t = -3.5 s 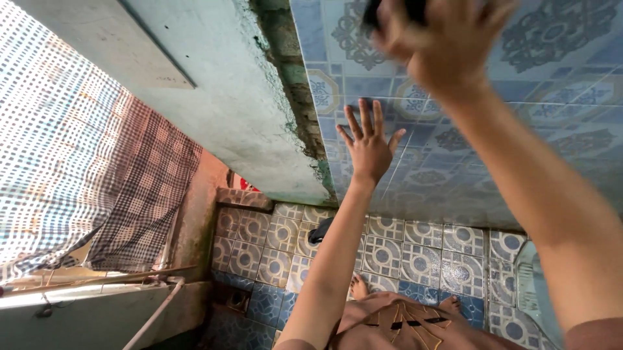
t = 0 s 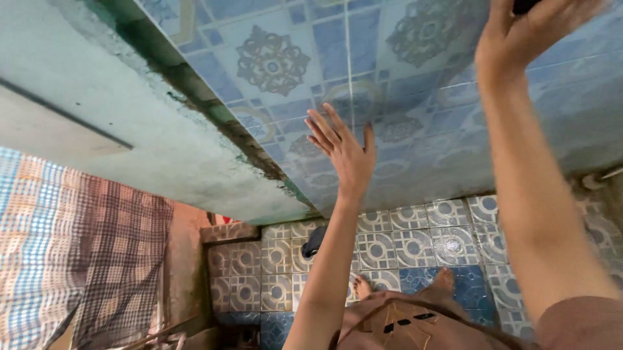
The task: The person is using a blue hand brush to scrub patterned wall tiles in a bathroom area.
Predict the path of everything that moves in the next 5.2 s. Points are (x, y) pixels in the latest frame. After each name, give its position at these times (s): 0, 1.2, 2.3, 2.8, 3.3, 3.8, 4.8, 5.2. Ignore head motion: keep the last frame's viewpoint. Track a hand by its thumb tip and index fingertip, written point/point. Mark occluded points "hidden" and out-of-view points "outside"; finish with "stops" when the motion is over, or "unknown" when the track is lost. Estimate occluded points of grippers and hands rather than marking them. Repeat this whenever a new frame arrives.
blue and black scrub brush: hidden outside (558, 39) (487, 83) (486, 113) (493, 131) (522, 109) outside
left hand: (368, 122)/(328, 108) (448, 90)/(437, 67) (429, 107)/(403, 76) (407, 145)/(394, 113) (422, 156)/(402, 124) (434, 154)/(407, 128) (466, 154)/(429, 133) (481, 128)/(476, 108)

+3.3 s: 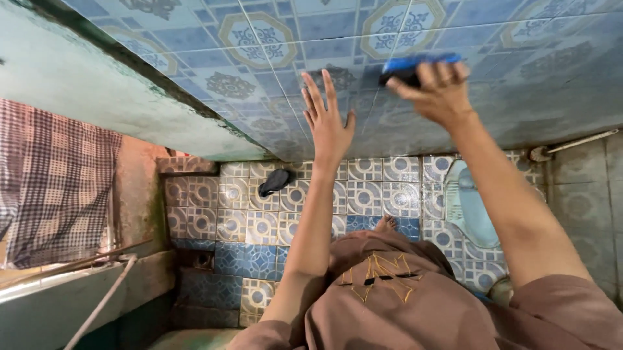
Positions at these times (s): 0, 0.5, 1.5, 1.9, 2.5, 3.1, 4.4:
blue and black scrub brush: (419, 71) (426, 93) (464, 72) (575, 24) (605, 37) (616, 37) (527, 66)
left hand: (351, 111)/(326, 72) (364, 110)/(334, 77) (397, 115)/(363, 86) (417, 88)/(405, 64) (454, 38)/(445, 9) (448, 43)/(439, 14) (440, 46)/(438, 22)
right hand: (417, 80)/(394, 79) (429, 97)/(402, 99) (465, 80)/(448, 80) (546, 51)/(562, 35) (592, 57)/outside (592, 50)/outside (515, 74)/(548, 66)

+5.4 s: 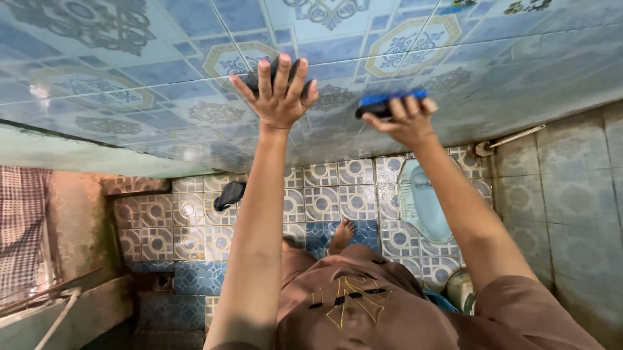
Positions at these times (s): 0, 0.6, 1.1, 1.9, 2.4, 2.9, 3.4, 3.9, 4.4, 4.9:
blue and black scrub brush: (391, 104) (411, 94) (547, 62) (527, 79) (584, 60) outside outside outside outside outside
right hand: (374, 105)/(371, 109) (391, 99)/(417, 86) (553, 64)/(583, 68) (556, 75)/(567, 81) (604, 60)/outside outside outside outside outside outside

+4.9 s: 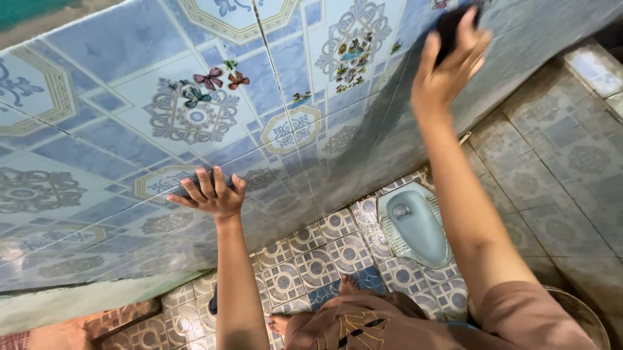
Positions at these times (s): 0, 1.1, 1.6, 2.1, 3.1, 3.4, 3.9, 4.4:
blue and black scrub brush: (453, 31) (356, 35) (290, 88) (294, 145) (198, 129) (137, 164) outside outside
left hand: (237, 178)/(215, 169) (238, 179)/(220, 170) (237, 177)/(223, 167) (237, 177)/(227, 165) (209, 152)/(169, 147) (159, 165)/(131, 174) (60, 159)/outside outside
right hand: (435, 42)/(464, 21) (347, 52)/(373, 30) (290, 81)/(314, 82) (279, 153)/(274, 152) (237, 157)/(236, 129) (213, 164)/(212, 143) (232, 147)/(222, 142) (231, 145)/(221, 143)

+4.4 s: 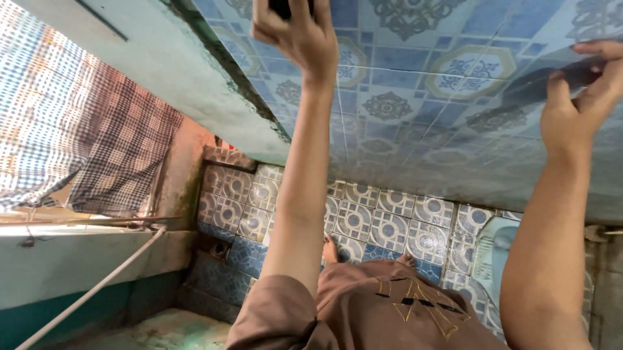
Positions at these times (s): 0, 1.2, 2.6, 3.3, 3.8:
blue and black scrub brush: (290, 6) hidden (434, 132) (444, 114) (427, 136)
right hand: (566, 63)/(574, 54) (571, 64)/(582, 62) (541, 83)/(607, 82) (539, 90)/(605, 83) (536, 97)/(606, 82)

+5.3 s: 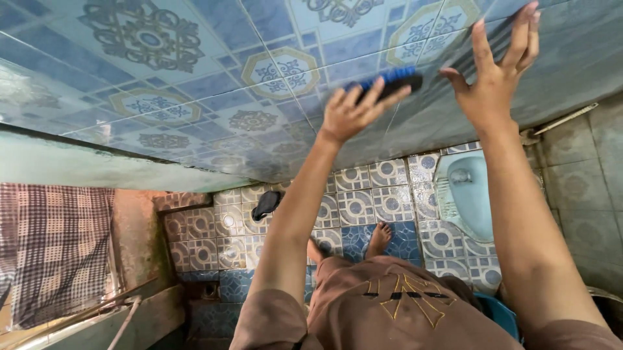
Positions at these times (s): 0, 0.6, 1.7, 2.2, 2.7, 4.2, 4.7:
blue and black scrub brush: (386, 86) (407, 86) (312, 93) (286, 98) (264, 114) (217, 138) (162, 125)
left hand: (382, 88)/(400, 96) (398, 90)/(424, 96) (319, 90)/(330, 101) (286, 98)/(298, 107) (269, 113)/(275, 123) (221, 136)/(222, 147) (172, 121)/(162, 134)
right hand: (437, 61)/(478, 28) (450, 51)/(477, 27) (462, 54)/(528, 10) (406, 72)/(465, 34) (346, 84)/(382, 54) (270, 104)/(315, 90) (267, 109)/(312, 91)

